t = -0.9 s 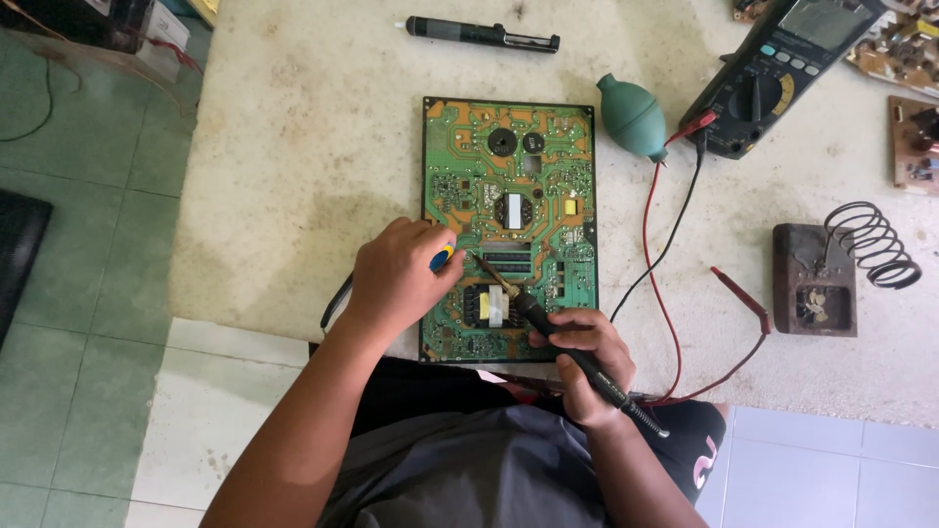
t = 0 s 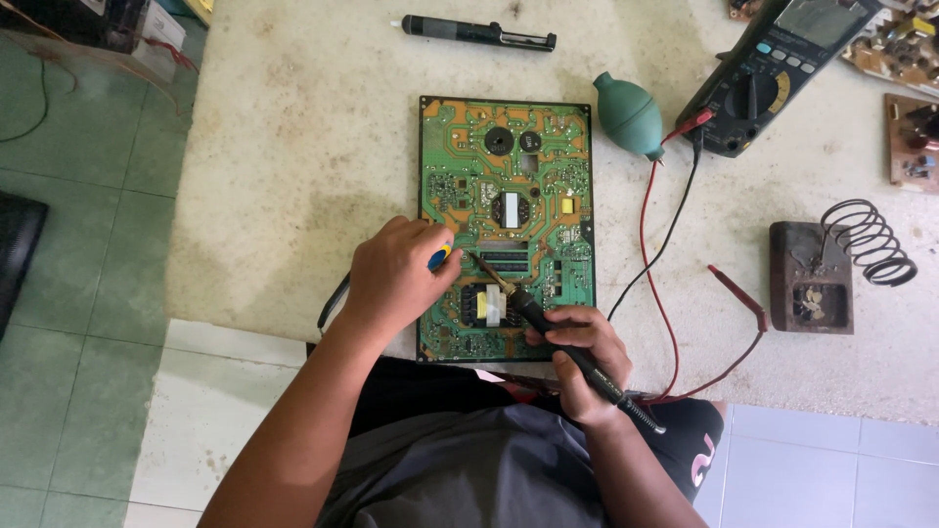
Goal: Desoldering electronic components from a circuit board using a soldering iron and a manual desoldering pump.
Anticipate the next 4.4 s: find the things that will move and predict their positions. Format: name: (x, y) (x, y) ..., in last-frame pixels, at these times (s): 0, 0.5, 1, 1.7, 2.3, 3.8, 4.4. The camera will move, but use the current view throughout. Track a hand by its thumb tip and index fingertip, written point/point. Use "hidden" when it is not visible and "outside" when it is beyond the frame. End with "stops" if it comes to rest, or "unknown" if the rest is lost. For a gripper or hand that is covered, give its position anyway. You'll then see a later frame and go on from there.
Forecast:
black soldering iron: (562, 339) (563, 339) (586, 326) (650, 308) (646, 305) (841, 406) (938, 363)
blue and yellow solder spool: (439, 257) (439, 257) (399, 240) (311, 188) (345, 158) (340, 120) (359, 92)
left hand: (456, 254)/(445, 250) (458, 252)/(445, 248) (435, 236)/(428, 231) (338, 199)/(300, 161) (369, 169)/(337, 136) (357, 108)/(350, 127) (378, 76)/(369, 97)
right hand: (557, 353)/(547, 341) (556, 352)/(547, 340) (595, 349)/(586, 335) (686, 333)/(673, 314) (678, 331)/(664, 311) (866, 461)/(854, 431) (937, 401)/(937, 395)

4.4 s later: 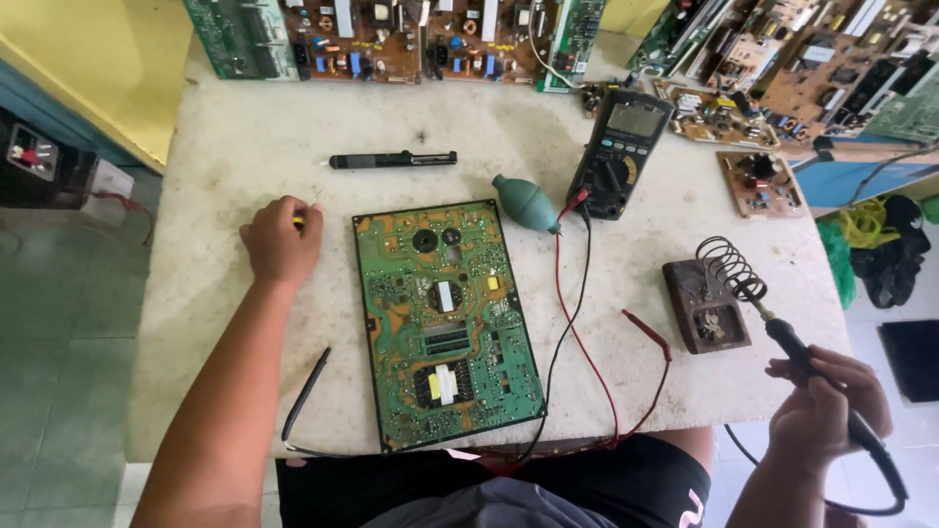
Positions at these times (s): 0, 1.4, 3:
black soldering iron: (798, 356) (761, 307) (739, 289)
left hand: (314, 205)/(309, 222) (312, 210)/(308, 221) outside
right hand: (816, 388)/(814, 382) (753, 302)/(778, 287) (620, 451)/(621, 430)

